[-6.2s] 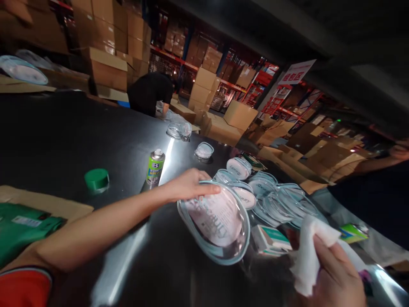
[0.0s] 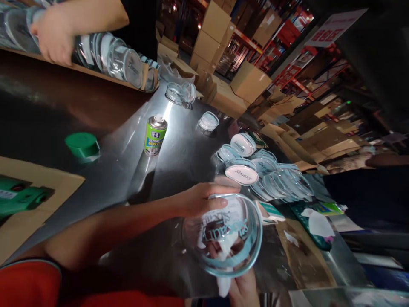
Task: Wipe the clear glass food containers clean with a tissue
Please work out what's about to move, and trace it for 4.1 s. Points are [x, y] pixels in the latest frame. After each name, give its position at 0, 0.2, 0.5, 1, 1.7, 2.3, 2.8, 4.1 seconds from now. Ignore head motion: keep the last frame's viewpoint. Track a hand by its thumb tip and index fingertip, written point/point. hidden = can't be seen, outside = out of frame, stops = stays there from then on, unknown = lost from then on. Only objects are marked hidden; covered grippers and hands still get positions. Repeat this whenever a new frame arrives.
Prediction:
clear oval container with blue trim: [222, 235] [224, 234] [225, 234] [221, 212] [237, 210] [253, 219] [256, 223] [249, 198]
white tissue: hidden hidden [229, 264] [268, 262] [280, 274] [282, 280] [276, 275] [329, 226]
left hand: [228, 203]/[240, 192] [230, 202]/[239, 190] [228, 201]/[242, 189] [219, 180]/[227, 166] [238, 179]/[238, 164] [249, 186]/[253, 169] [251, 190]/[256, 171] [255, 208]/[236, 165]

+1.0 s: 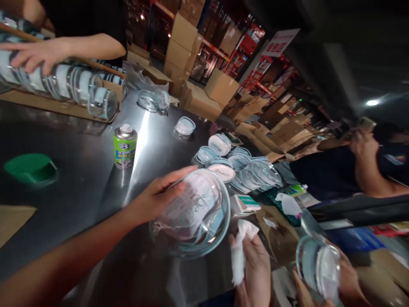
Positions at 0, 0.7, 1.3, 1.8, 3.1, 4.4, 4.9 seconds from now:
clear oval container with blue trim: [192, 212] [206, 207] [220, 213] [221, 216] [219, 194] [210, 184] [231, 202]
white tissue: [241, 249] [251, 257] [251, 261] [247, 258] [275, 205] [248, 235] [261, 233]
left hand: [187, 182]/[196, 168] [203, 178]/[205, 164] [213, 183]/[218, 167] [214, 186]/[219, 168] [223, 201]/[206, 165] [201, 179]/[192, 167] [222, 207]/[219, 197]
right hand: [241, 232]/[240, 225] [257, 240]/[246, 231] [261, 244]/[255, 233] [256, 241]/[250, 232] [289, 187]/[277, 181] [256, 223]/[248, 218] [254, 221]/[258, 219]

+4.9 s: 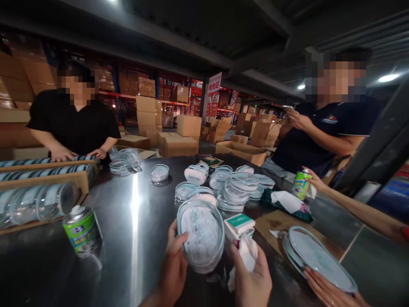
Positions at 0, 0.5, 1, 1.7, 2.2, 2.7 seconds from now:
clear oval container with blue trim: [201, 235] [180, 230] [174, 230] [174, 225] [175, 232] [171, 241]
white tissue: [246, 256] [228, 218] [211, 215] [209, 207] [197, 210] [215, 231]
left hand: [191, 247]/[187, 236] [165, 213]/[177, 201] [159, 211]/[170, 200] [159, 209]/[167, 204] [162, 213]/[172, 207] [178, 206]/[179, 212]
right hand: [231, 245]/[242, 240] [215, 205]/[223, 200] [204, 216]/[206, 198] [205, 213]/[200, 204] [193, 217]/[190, 207] [214, 228]/[208, 224]

